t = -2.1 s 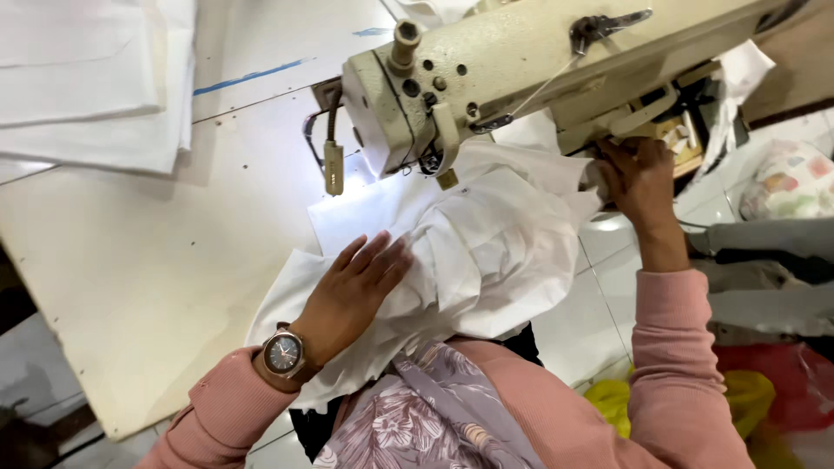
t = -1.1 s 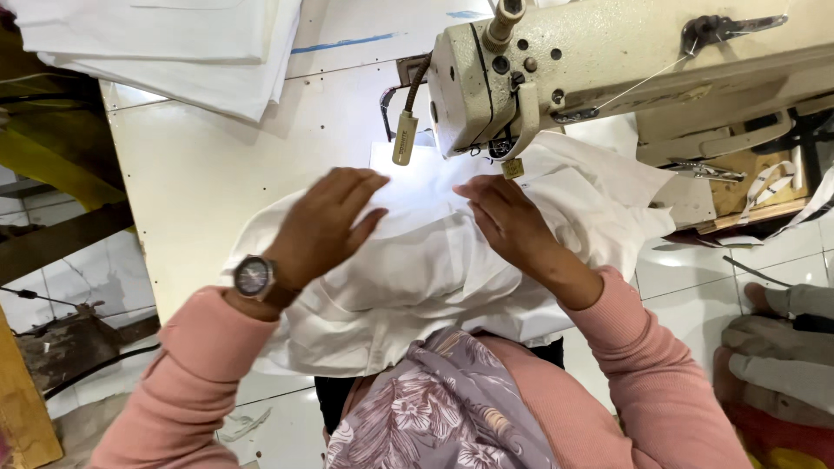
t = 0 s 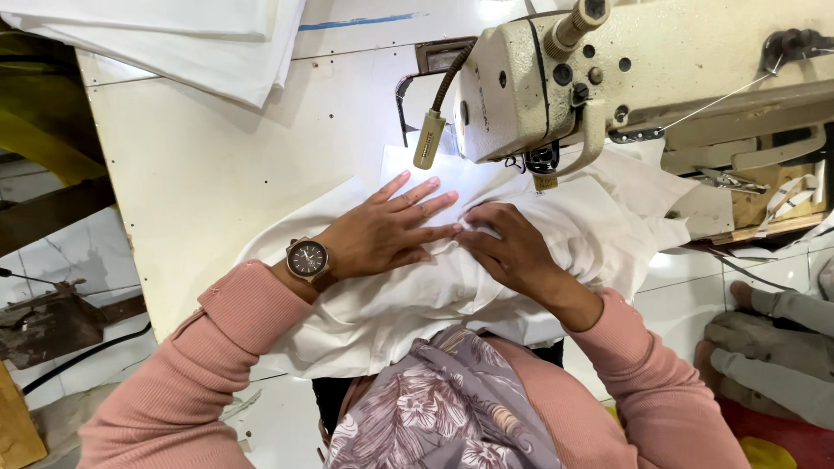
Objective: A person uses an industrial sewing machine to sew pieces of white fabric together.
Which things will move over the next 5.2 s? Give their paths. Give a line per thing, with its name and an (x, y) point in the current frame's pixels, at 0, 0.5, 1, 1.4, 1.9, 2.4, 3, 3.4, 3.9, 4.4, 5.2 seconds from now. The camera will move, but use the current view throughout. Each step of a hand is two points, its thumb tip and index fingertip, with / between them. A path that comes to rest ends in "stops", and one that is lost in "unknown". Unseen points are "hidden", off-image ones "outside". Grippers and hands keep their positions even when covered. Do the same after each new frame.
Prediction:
left hand: (432, 256)/(460, 224) (441, 255)/(447, 206) (438, 255)/(456, 212) (438, 256)/(454, 213) (436, 276)/(455, 230) (446, 257)/(458, 215) (443, 204)/(447, 192) (444, 201)/(451, 189) (450, 204)/(458, 190) (449, 229)/(453, 212) (443, 203)/(443, 194)
right hand: (467, 243)/(458, 236) (467, 228)/(453, 207) (475, 226)/(456, 211) (476, 228)/(455, 212) (492, 205)/(486, 192) (476, 213)/(472, 178) (457, 200)/(454, 195) (452, 204)/(453, 195) (461, 205)/(461, 196) (472, 227)/(457, 218) (483, 220)/(469, 213)

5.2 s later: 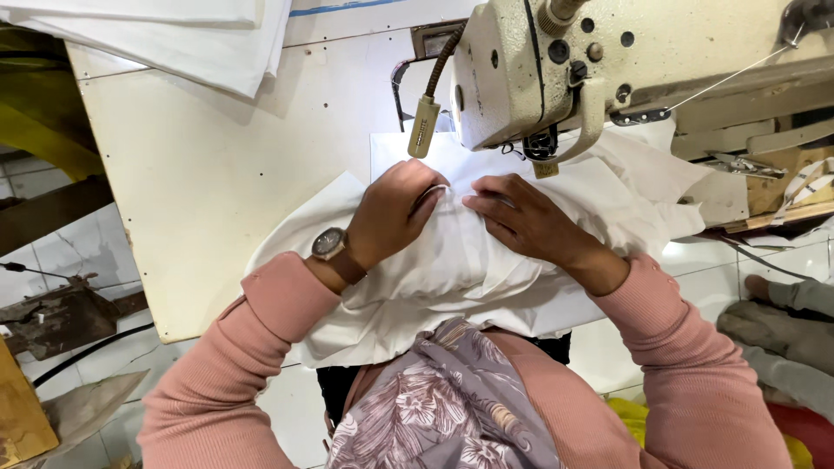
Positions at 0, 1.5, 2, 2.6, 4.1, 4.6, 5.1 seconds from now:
left hand: (442, 195)/(442, 185) (452, 232)/(456, 213) (450, 245)/(459, 218) (454, 262)/(464, 209) (461, 263)/(466, 218) (456, 216)/(455, 200) (440, 195)/(444, 192)
right hand: (483, 211)/(469, 205) (487, 213)/(470, 206) (483, 225)/(463, 213) (490, 231)/(462, 215) (473, 207)/(462, 195) (475, 210)/(462, 197) (476, 214)/(450, 210)

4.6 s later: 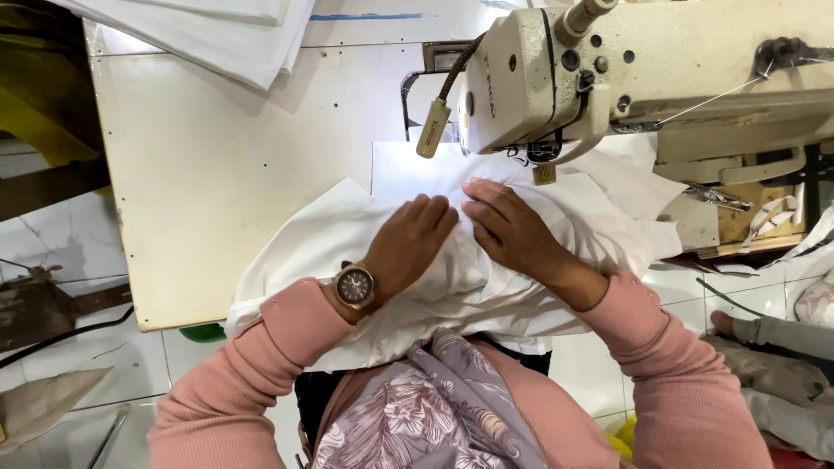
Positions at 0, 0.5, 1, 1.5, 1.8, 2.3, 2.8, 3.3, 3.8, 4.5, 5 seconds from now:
left hand: (450, 225)/(450, 210) (437, 202)/(441, 200) (448, 205)/(438, 201) (443, 205)/(438, 203) (445, 203)/(440, 204) (443, 207)/(444, 202) (437, 224)/(459, 205) (440, 240)/(459, 223) (453, 222)/(450, 213) (455, 245)/(459, 223) (448, 256)/(455, 233)
right hand: (469, 218)/(458, 205) (471, 222)/(447, 216) (476, 222)/(469, 214) (476, 219)/(453, 207) (477, 223)/(458, 209) (477, 221)/(454, 207) (486, 221)/(459, 221) (484, 216)/(463, 208) (484, 217)/(460, 209) (493, 221)/(464, 231) (481, 211)/(471, 202)

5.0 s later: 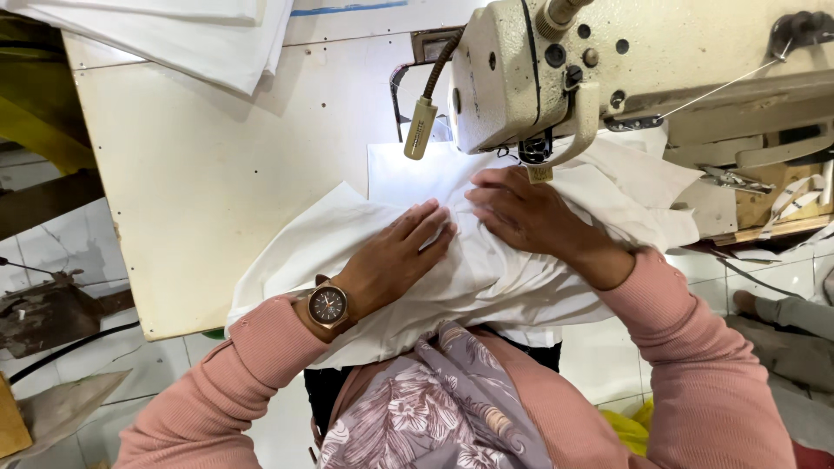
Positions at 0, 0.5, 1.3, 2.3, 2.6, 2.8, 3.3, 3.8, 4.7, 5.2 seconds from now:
white fabric garment: (456, 258) (458, 260) (453, 329) (454, 336) (455, 340) (455, 340) (454, 336) (451, 329) (453, 336) (467, 353)
left hand: (445, 254)/(452, 230) (437, 269)/(458, 247) (418, 302)/(442, 289) (436, 311)/(444, 294) (439, 315)/(453, 302) (435, 313)/(454, 302) (456, 317)/(448, 288) (473, 335)/(451, 301) (482, 340)/(468, 315) (461, 402)/(450, 366)
right hand: (477, 208)/(466, 199) (445, 178)/(423, 145) (458, 374)/(447, 364) (488, 325)/(492, 318) (484, 324)/(485, 320) (487, 322)/(485, 324) (483, 343)/(486, 323) (468, 384)/(478, 330) (511, 329)/(488, 316) (517, 309)/(500, 303)

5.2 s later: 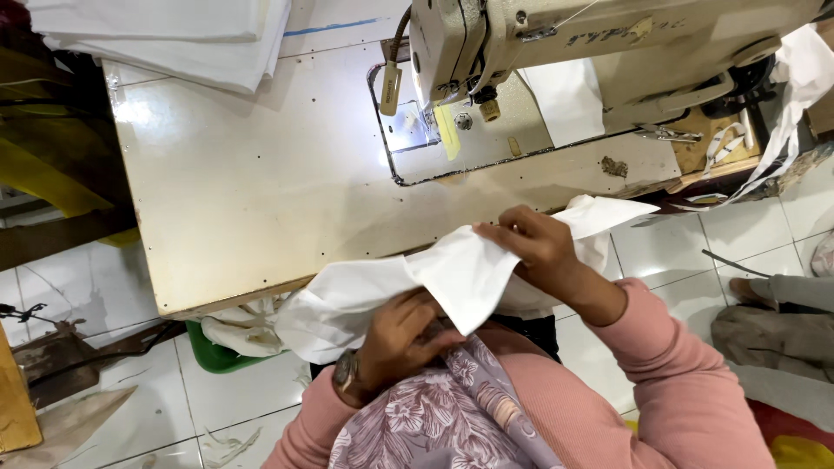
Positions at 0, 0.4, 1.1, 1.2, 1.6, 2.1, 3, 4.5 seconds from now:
white fabric garment: (456, 274) (448, 283) (429, 287) (428, 280) (427, 279) (420, 249) (419, 216) (435, 179)
left hand: (457, 318)/(442, 283) (396, 324)/(387, 307) (441, 130)/(447, 118) (442, 137)/(442, 131) (415, 134)/(421, 130) (390, 106)/(375, 66) (373, 130)/(383, 120) (416, 143)/(437, 126)
right hand: (495, 232)/(479, 227) (512, 267)/(521, 260) (492, 306)/(499, 291) (492, 301)/(492, 291) (487, 299)/(490, 289) (470, 251)/(493, 237) (434, 175)/(446, 161) (438, 139)/(431, 106)

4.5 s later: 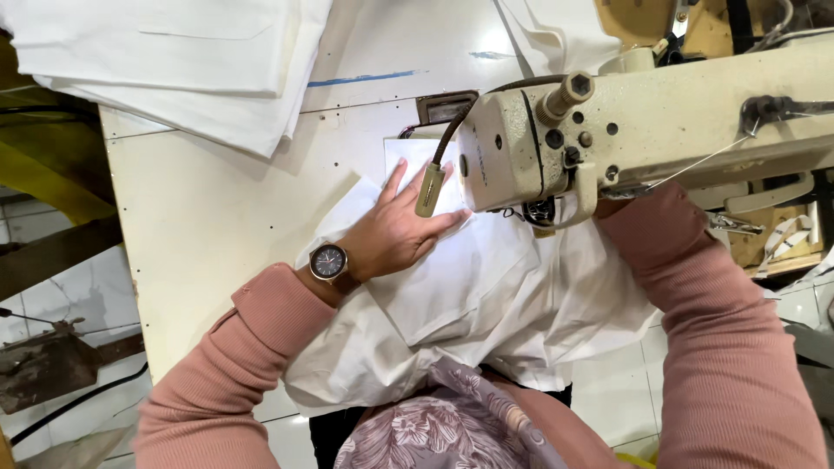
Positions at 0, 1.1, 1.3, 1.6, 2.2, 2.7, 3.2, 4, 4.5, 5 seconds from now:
white fabric garment: (459, 280) (465, 289) (469, 286) (470, 286) (469, 288) (470, 287) (470, 289) (469, 293) stops
left hand: (441, 232)/(465, 214) (462, 268)/(469, 227) (459, 270)/(469, 242) (460, 261)/(466, 245) (451, 226)/(447, 219) (451, 233)/(457, 235) (440, 230)/(441, 229) (453, 236)/(447, 224) (457, 252)/(459, 248) (435, 246)/(442, 251)
right hand: (467, 237)/(463, 207) (490, 242)/(498, 202) (515, 232)/(497, 201) (512, 230)/(500, 200) (521, 238)/(522, 218) (490, 231)/(499, 215) (481, 245)/(498, 240) (475, 255)/(472, 246) (527, 284)/(513, 273) (740, 240)/(732, 245)

